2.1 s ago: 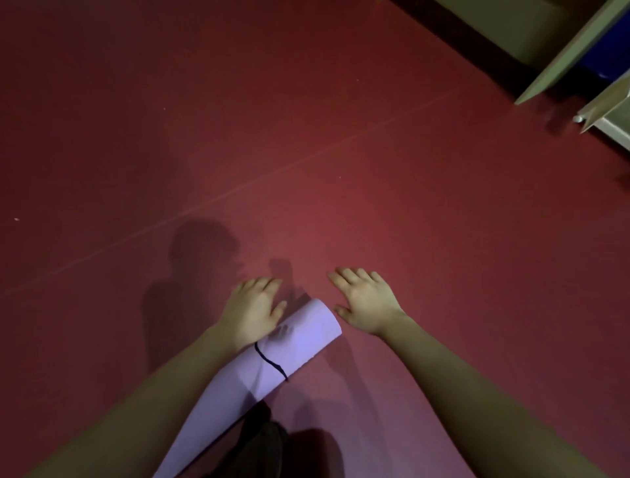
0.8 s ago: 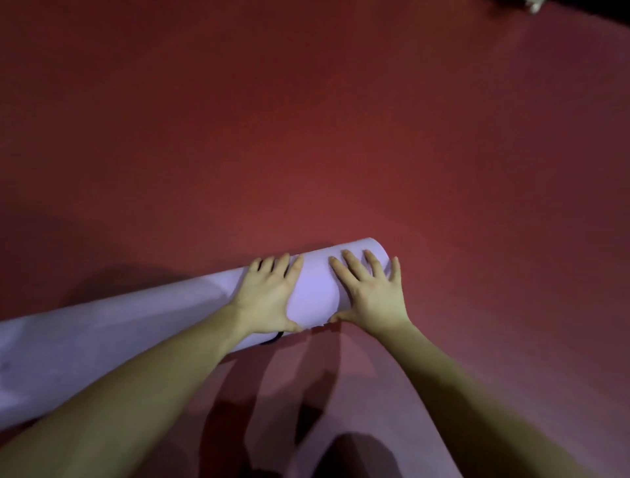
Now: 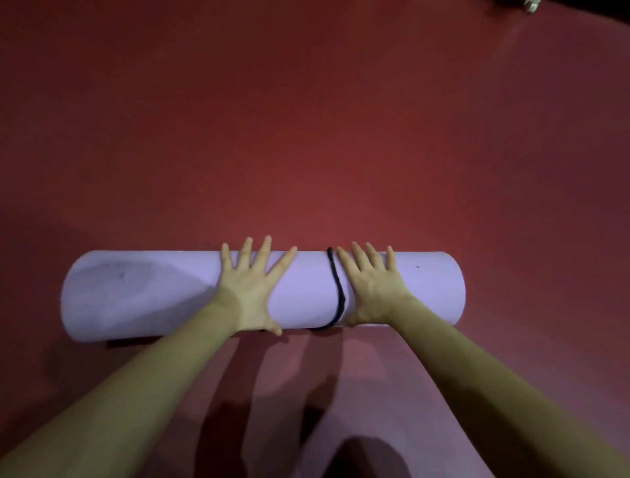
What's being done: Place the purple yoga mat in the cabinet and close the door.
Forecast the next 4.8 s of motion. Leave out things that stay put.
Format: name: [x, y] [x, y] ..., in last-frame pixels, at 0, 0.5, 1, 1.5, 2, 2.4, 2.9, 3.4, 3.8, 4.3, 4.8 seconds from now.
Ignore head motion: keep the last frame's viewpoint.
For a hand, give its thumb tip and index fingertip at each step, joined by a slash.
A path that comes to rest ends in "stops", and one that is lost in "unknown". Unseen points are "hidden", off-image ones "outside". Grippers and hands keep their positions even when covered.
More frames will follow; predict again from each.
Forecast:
rolled purple yoga mat: [264, 291] [270, 252] hidden hidden hidden hidden outside outside outside outside outside
left hand: [284, 329]/[291, 242] [272, 306]/[287, 218] unknown
right hand: [336, 319]/[339, 243] [350, 314]/[365, 235] unknown

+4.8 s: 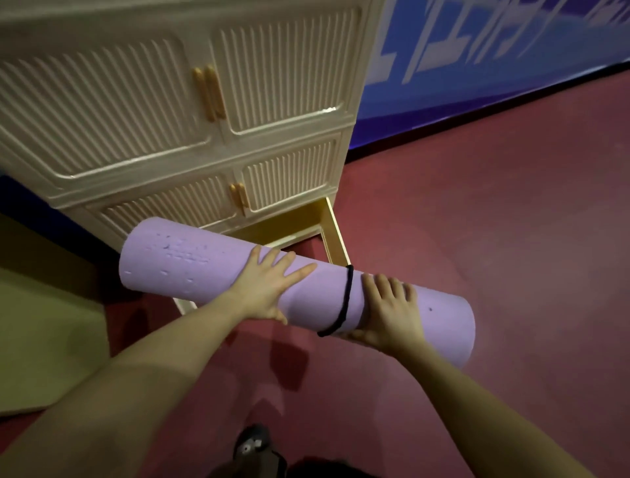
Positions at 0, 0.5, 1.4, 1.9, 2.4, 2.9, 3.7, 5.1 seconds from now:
rolled purple yoga mat: [297, 291] [314, 307] [263, 288] [265, 280] [270, 280] [250, 269] [252, 254] [250, 242]
left hand: [286, 328]/[310, 263] [299, 327]/[318, 290] [254, 310]/[269, 271] [257, 295]/[269, 260] [264, 299]/[280, 264] [244, 292]/[254, 255] [250, 270]/[251, 240] [260, 246]/[254, 224]
right hand: [335, 334]/[369, 286] [334, 334]/[357, 308] [284, 309]/[306, 283] [283, 298]/[305, 272] [290, 300]/[309, 279] [274, 285]/[287, 258] [278, 259]/[283, 237] [288, 242]/[284, 221]

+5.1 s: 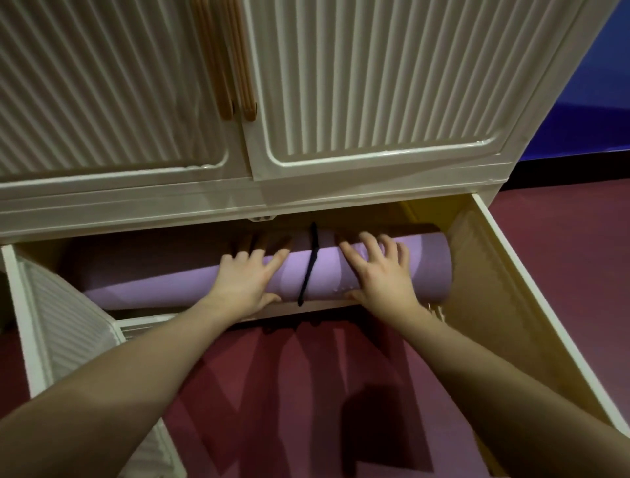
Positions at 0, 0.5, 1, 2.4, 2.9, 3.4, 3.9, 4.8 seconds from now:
rolled purple yoga mat: [264, 268] [261, 259] [263, 253] [242, 273] stops
cream ribbed cabinet door: [74, 333] [74, 333] [74, 333] [74, 333] [74, 333] [74, 333] [74, 333] [138, 361]
left hand: [286, 285]/[285, 235] [286, 280]/[279, 251] [285, 296]/[272, 262] [230, 311]/[216, 267] [195, 313]/[167, 274] [185, 311]/[165, 272] [87, 333]/[74, 290] [41, 360]/[75, 292]
right hand: [350, 294]/[350, 243] [353, 287]/[353, 255] [332, 286]/[342, 268] [247, 295]/[252, 268] [236, 303]/[241, 273] [232, 313]/[230, 274] [163, 309]/[165, 278] [29, 404]/[81, 353]

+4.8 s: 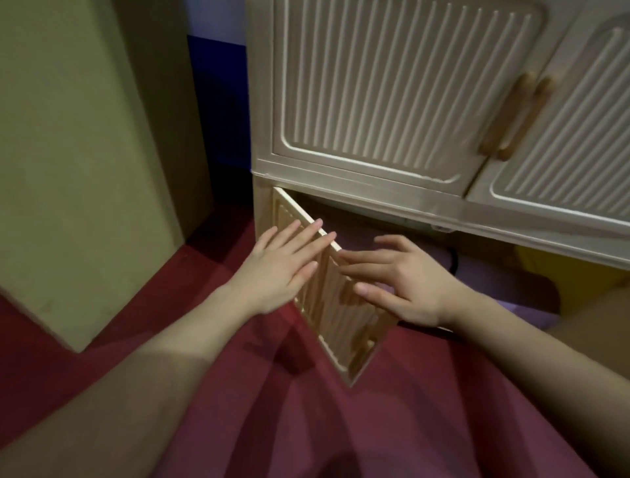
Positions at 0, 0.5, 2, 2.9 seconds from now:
cream ribbed cabinet door: [328, 294] [342, 249] [342, 241] [342, 241]
cream ribbed cabinet door: [596, 330] [596, 330] outside [557, 263]
left hand: [315, 263]/[333, 231] [352, 266]/[357, 225] [593, 318]/[597, 312] [449, 268]/[456, 236]
right hand: [350, 279]/[336, 268] [412, 260]/[415, 239] [610, 349]/[581, 314] [483, 278]/[484, 252]

